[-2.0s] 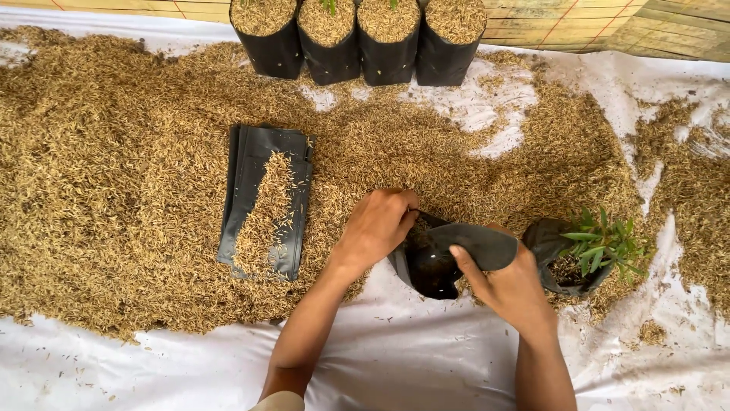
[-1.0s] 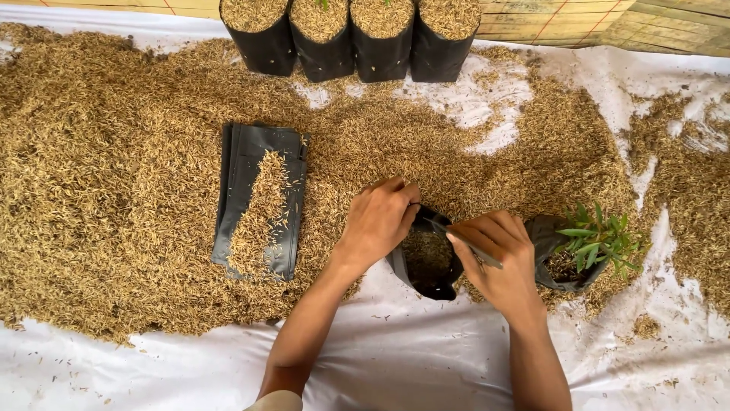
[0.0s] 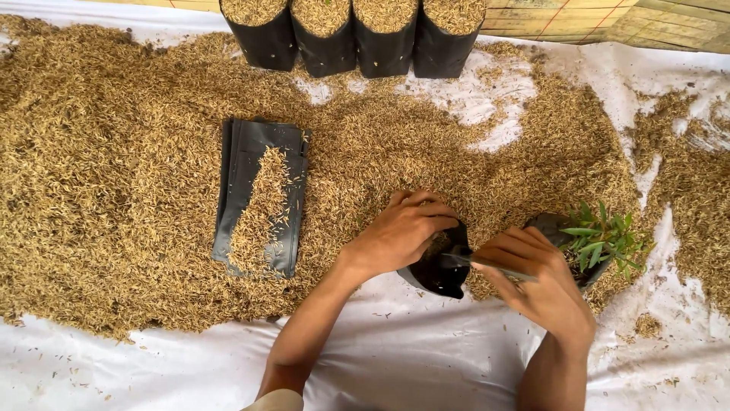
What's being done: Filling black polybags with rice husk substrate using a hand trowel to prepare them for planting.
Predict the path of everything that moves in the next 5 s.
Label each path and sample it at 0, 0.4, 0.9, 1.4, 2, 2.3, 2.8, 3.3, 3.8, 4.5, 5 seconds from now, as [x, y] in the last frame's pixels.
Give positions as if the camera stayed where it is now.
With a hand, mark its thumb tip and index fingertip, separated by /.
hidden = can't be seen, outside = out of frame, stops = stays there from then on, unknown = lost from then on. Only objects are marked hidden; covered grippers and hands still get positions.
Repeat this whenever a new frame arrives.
dark hand trowel: [473, 261] [478, 244] [477, 240] [468, 253] [464, 235] [466, 239] [452, 244] [470, 263] [473, 251] [470, 238] [472, 292]
left hand: [430, 235]/[450, 231] [425, 226]/[445, 213] [416, 209]/[421, 202] [412, 203]/[418, 200] [412, 203]/[418, 199] [411, 203]/[417, 201] [411, 202]/[414, 199] [411, 202]/[413, 200] [419, 229]/[444, 232] [408, 227]/[440, 219] [401, 223]/[436, 209]
right hand: [477, 266]/[474, 265] [476, 247]/[474, 247] [473, 239]/[469, 240] [464, 252]/[461, 251] [458, 234]/[454, 234] [461, 235]/[456, 230] [443, 244]/[442, 238] [464, 267]/[460, 265] [477, 257]/[469, 253] [472, 244]/[466, 237] [461, 305]/[450, 280]

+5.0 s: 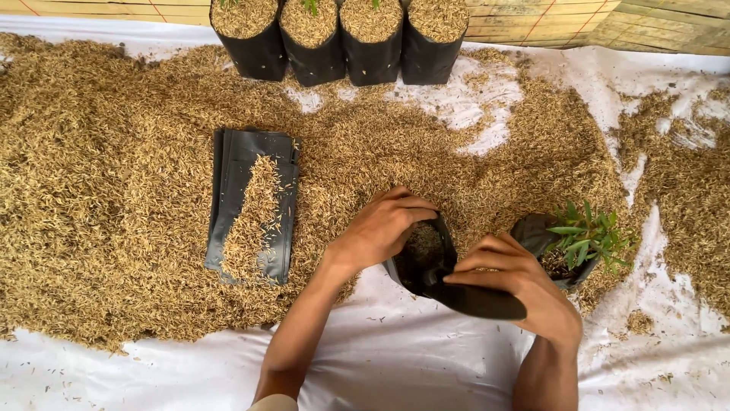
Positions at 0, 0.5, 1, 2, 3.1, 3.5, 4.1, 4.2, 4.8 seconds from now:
dark hand trowel: [465, 297] [470, 293] [459, 275] [459, 274] [438, 257] [444, 172] [441, 131] [426, 136] [489, 144]
left hand: [395, 230]/[429, 215] [407, 218]/[418, 214] [401, 214]/[409, 209] stops
right hand: [455, 310]/[443, 284] [466, 306]/[455, 277] [455, 272]/[441, 260] [448, 272]/[437, 262] [433, 267]/[427, 254] [473, 201]/[468, 174] [473, 141]/[461, 133] [450, 142]/[439, 137] [518, 145]/[514, 139]

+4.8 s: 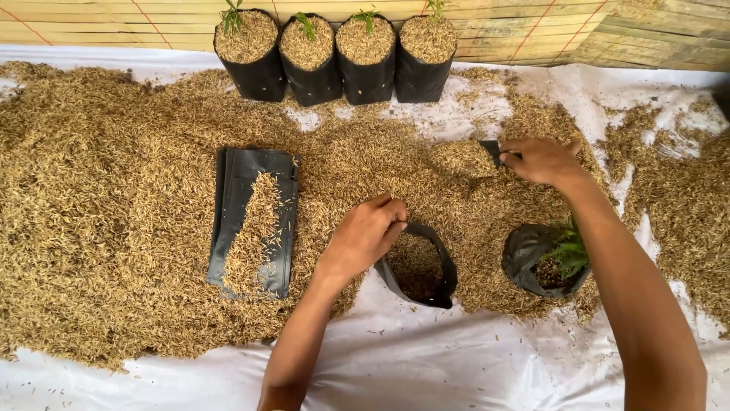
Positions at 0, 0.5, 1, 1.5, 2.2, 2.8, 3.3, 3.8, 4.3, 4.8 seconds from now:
dark hand trowel: [479, 155] [489, 190] [458, 245] [577, 227] [454, 268] [456, 258] [453, 251] [463, 253] [440, 274] [429, 287]
left hand: [394, 226]/[402, 221] [400, 222]/[402, 223] [398, 220]/[401, 221] [396, 223]/[405, 217] [398, 223]/[404, 219] [409, 237]/[431, 229] [392, 228]/[402, 213] [388, 236]/[413, 242] [397, 236]/[425, 228] [393, 227]/[400, 222]
right hand: [507, 156]/[504, 150] [520, 190]/[511, 178] [504, 241]/[494, 211] [512, 224]/[534, 193] [445, 264]/[451, 283] [447, 256]/[447, 266] [437, 244]/[438, 255] [461, 250]/[462, 257] [441, 273]/[439, 282] [418, 280]/[422, 285]

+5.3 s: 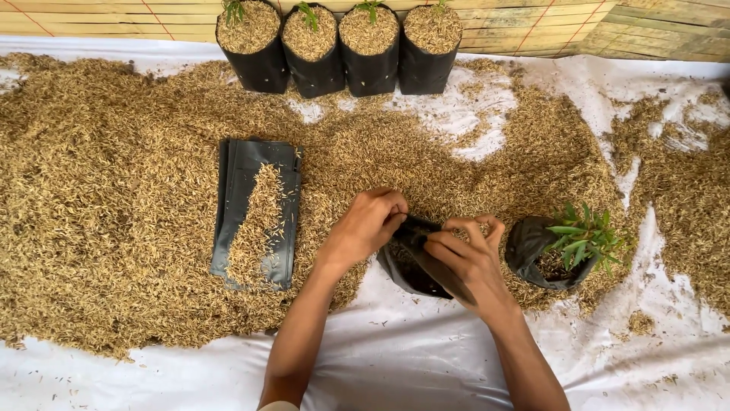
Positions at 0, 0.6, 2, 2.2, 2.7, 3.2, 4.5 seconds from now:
dark hand trowel: [433, 265] [452, 277] [397, 135] [381, 141] [448, 136] [482, 163] [519, 151]
right hand: [419, 253]/[419, 256] [429, 272]/[432, 273] [421, 139]/[409, 128] [396, 144]/[386, 132] [461, 128]/[467, 129] [506, 154]/[501, 152] [554, 139]/[542, 138]

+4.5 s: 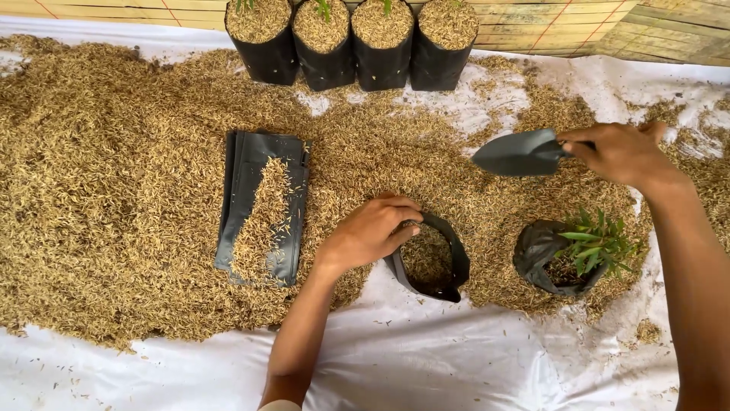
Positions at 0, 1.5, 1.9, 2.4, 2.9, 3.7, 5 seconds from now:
dark hand trowel: [530, 152] [465, 164] [494, 213] [467, 247] [496, 224] [474, 257] [472, 257]
left hand: [411, 229]/[418, 219] [398, 208]/[410, 199] [412, 216]/[411, 211] [412, 215]/[415, 209] [413, 213]/[419, 209] [411, 213]/[417, 216] [410, 219]/[419, 215]
right hand: [567, 141]/[554, 139] [497, 161]/[492, 157] [529, 209]/[521, 198] [503, 244]/[507, 240] [537, 226]/[535, 209] [469, 257]/[465, 236] [457, 246]/[453, 251]

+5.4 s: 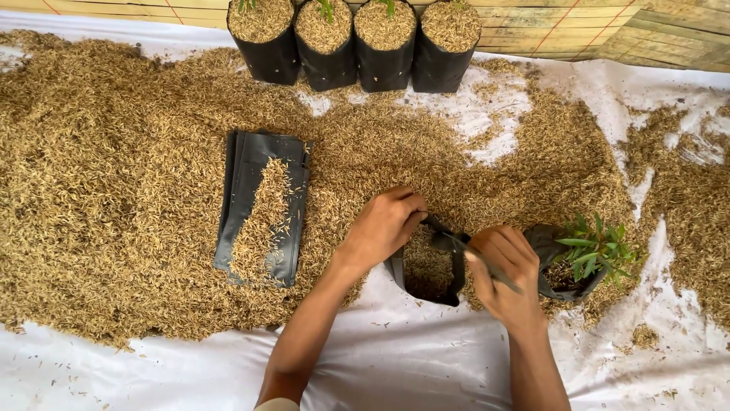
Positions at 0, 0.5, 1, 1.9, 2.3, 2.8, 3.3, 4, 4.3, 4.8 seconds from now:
dark hand trowel: [473, 256] [486, 271] [468, 287] [454, 281] [456, 273] [463, 257] [457, 282] [475, 281] [479, 276] [485, 267]
left hand: [415, 214]/[425, 212] [411, 214]/[417, 212] [413, 215]/[418, 214] [405, 224]/[413, 218] [404, 223]/[413, 221] [407, 223]/[417, 219] [405, 222]/[415, 217] [420, 236]/[440, 235] stops
right hand: [468, 247]/[463, 254] [475, 269]/[476, 279] [455, 287]/[449, 283] [437, 271]/[439, 269] [441, 262]/[442, 261] [446, 242]/[449, 247] [438, 271]/[441, 272] [461, 284]/[460, 280] [460, 274]/[461, 270] [467, 256]/[467, 256]

